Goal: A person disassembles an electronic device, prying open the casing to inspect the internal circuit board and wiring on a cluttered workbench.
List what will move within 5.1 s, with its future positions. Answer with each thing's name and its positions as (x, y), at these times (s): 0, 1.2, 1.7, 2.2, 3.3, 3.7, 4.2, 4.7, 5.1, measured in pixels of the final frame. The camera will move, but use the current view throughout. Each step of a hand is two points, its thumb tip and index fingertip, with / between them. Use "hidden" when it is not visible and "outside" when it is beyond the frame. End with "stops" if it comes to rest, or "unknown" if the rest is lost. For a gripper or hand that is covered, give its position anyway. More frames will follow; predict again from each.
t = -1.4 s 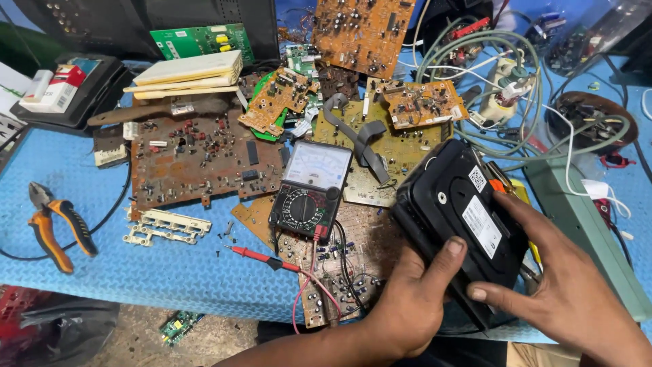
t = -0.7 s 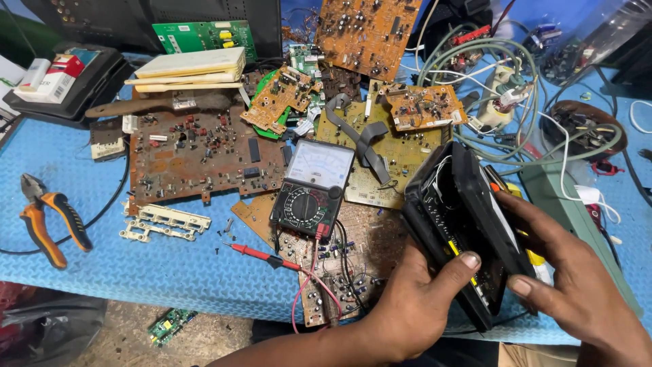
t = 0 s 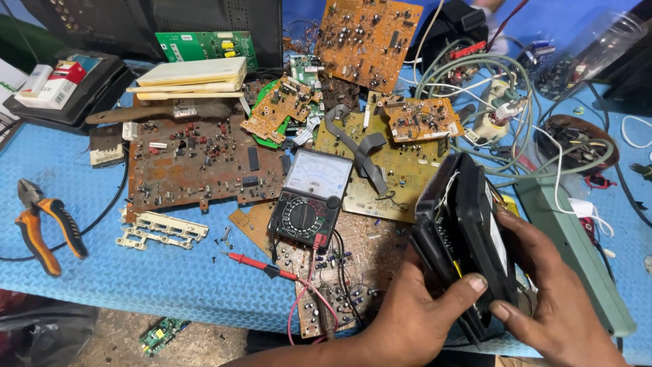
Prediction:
black plastic router cover with labels: (484, 232) (541, 261) (550, 302) hidden (505, 240) (505, 236) (503, 236) stops
black router base with circuit board: (448, 250) (459, 233) (459, 234) (462, 230) (437, 236) (436, 236) (422, 241) stops
left hand: (477, 279)/(464, 237) (448, 257)/(444, 240) (413, 221)/(405, 221) (414, 207)/(414, 217) (386, 210)/(365, 160) (382, 216)/(393, 173) (379, 196)/(390, 194) (390, 190)/(395, 190) (357, 141)/(340, 138)
right hand: (494, 307)/(502, 217) (563, 330)/(543, 239) outside/(542, 270) unknown

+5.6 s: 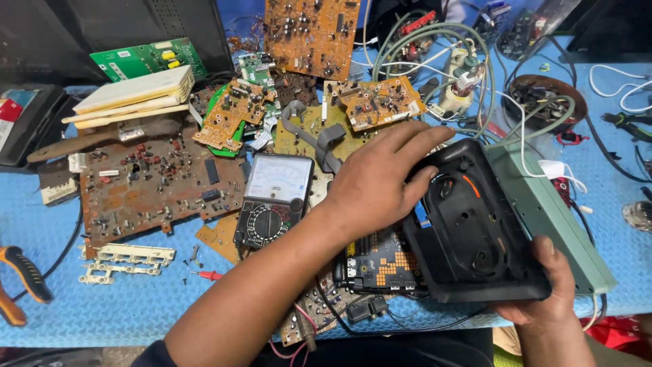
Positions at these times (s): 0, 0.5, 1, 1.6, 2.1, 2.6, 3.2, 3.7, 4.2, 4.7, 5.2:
black plastic router cover with labels: (471, 221) (467, 221) (473, 222) (461, 212) (473, 212) (456, 212) (451, 214) (452, 213) (450, 217) stops
left hand: (431, 170)/(447, 133) (436, 164)/(447, 130) (412, 135)/(397, 145) (380, 179)/(395, 160) (367, 188)/(383, 177) (373, 176)/(381, 169) (367, 173)/(377, 163) (370, 174)/(380, 164) (369, 177)/(382, 170) (370, 174)/(384, 163) (375, 178)/(384, 167)
right hand: (544, 239)/(480, 232) (518, 244)/(471, 246) (549, 237)/(504, 237) (576, 216)/(470, 183) (525, 228)/(516, 226) (499, 211)/(484, 207) (493, 212)/(478, 214) (494, 209)/(482, 220) (491, 213)/(478, 217) (486, 215)/(472, 212) (482, 215)/(470, 210)

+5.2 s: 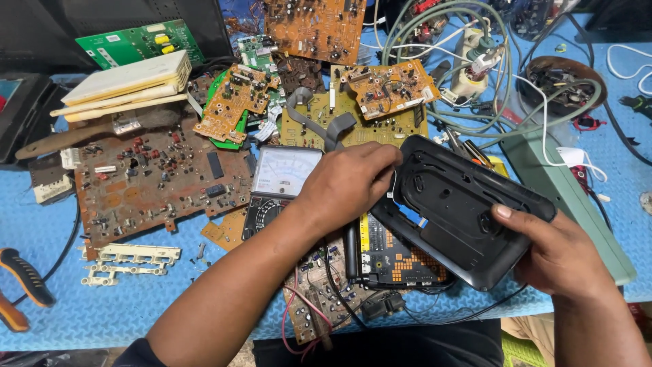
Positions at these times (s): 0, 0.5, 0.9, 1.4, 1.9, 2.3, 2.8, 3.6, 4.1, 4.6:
black plastic router cover with labels: (459, 211) (457, 212) (456, 213) (453, 214) (457, 213) (456, 214) (458, 212) (453, 196) (447, 201) (448, 202)
left hand: (388, 173)/(398, 161) (391, 166)/(396, 160) (394, 166)/(401, 157) (395, 167)/(404, 160) (389, 167)/(402, 156) (384, 164)/(399, 154) (387, 163)/(401, 153) (385, 171)/(399, 145) (391, 173)/(402, 149) (391, 171)/(403, 153)
right hand: (498, 208)/(485, 203) (497, 212)/(486, 208) (494, 236)/(491, 212) (493, 238)/(490, 216) (495, 216)/(480, 216) (495, 216)/(485, 214) (497, 215)/(483, 210) (486, 184)/(518, 145) (470, 189)/(484, 160) (473, 186)/(483, 162)

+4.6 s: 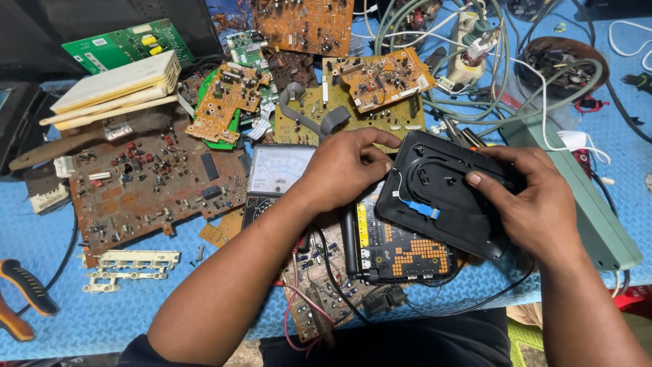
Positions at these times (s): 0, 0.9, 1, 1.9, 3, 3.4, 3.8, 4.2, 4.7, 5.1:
black plastic router cover with labels: (448, 194) (450, 190) (449, 191) (444, 212) (440, 221) (439, 222) (440, 223) (438, 226) stops
left hand: (388, 164)/(400, 146) (392, 167)/(398, 152) (393, 167)/(398, 151) (399, 165)/(398, 151) (389, 169)/(396, 165) (388, 172)/(395, 168) (390, 180)/(395, 170) (393, 179)/(395, 170) (389, 178)/(395, 172) (389, 174)/(395, 170)
right hand: (473, 177)/(483, 151) (475, 176)/(489, 150) (473, 176)/(486, 146) (408, 166)/(404, 142) (406, 176)/(405, 154) (408, 174)/(404, 154) (412, 174)/(410, 168) (404, 185)/(404, 173) stops

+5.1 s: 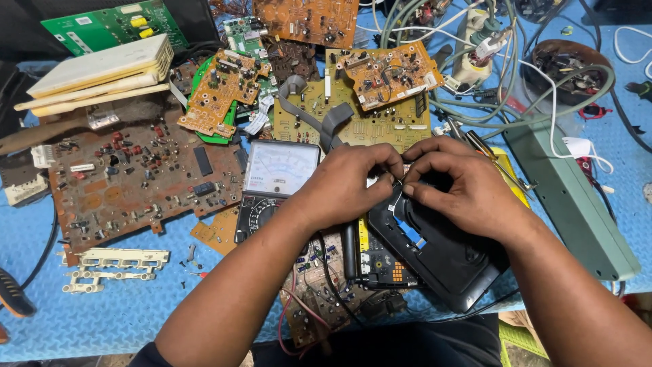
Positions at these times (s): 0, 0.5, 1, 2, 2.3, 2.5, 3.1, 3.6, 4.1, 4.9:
black plastic router cover with labels: (439, 236) (440, 237) (433, 243) stops
left hand: (394, 180)/(400, 175) (397, 188)/(398, 177) (396, 187)/(400, 170) (395, 177)/(408, 166) (398, 180)/(408, 167) (397, 182)/(408, 165) (397, 183)/(409, 165) (396, 183)/(408, 165) (393, 179)/(408, 161) (403, 181)/(403, 180)
right hand: (409, 190)/(409, 184) (409, 189)/(411, 182) (405, 184)/(406, 153) (408, 189)/(410, 153) (410, 187)/(413, 157) (408, 188)/(413, 156) (406, 189)/(414, 155) (407, 188)/(415, 156) (406, 190)/(410, 153) (462, 205)/(465, 173)

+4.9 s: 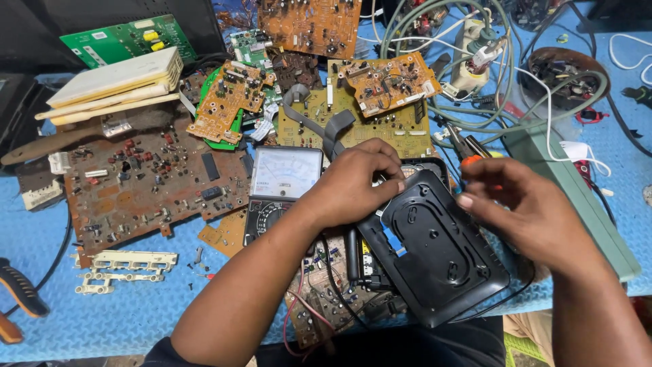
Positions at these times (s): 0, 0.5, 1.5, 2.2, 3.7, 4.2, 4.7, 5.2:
black plastic router cover with labels: (433, 248) (432, 247) (445, 149) (425, 122) (379, 205) (403, 219) (408, 224) (408, 225)
left hand: (404, 183)/(403, 182) (404, 179)/(401, 180) (369, 124)/(398, 158) (392, 147)/(387, 124) (432, 261)/(410, 213) (361, 325)/(340, 320) (375, 288)/(359, 247) (380, 285)/(362, 244)
right hand: (462, 206)/(464, 174) (488, 281)/(477, 224) (518, 132)/(513, 124) (483, 103)/(518, 49) (435, 174)/(432, 143) (439, 167)/(428, 137) (429, 166)/(418, 142) (420, 168)/(413, 154)

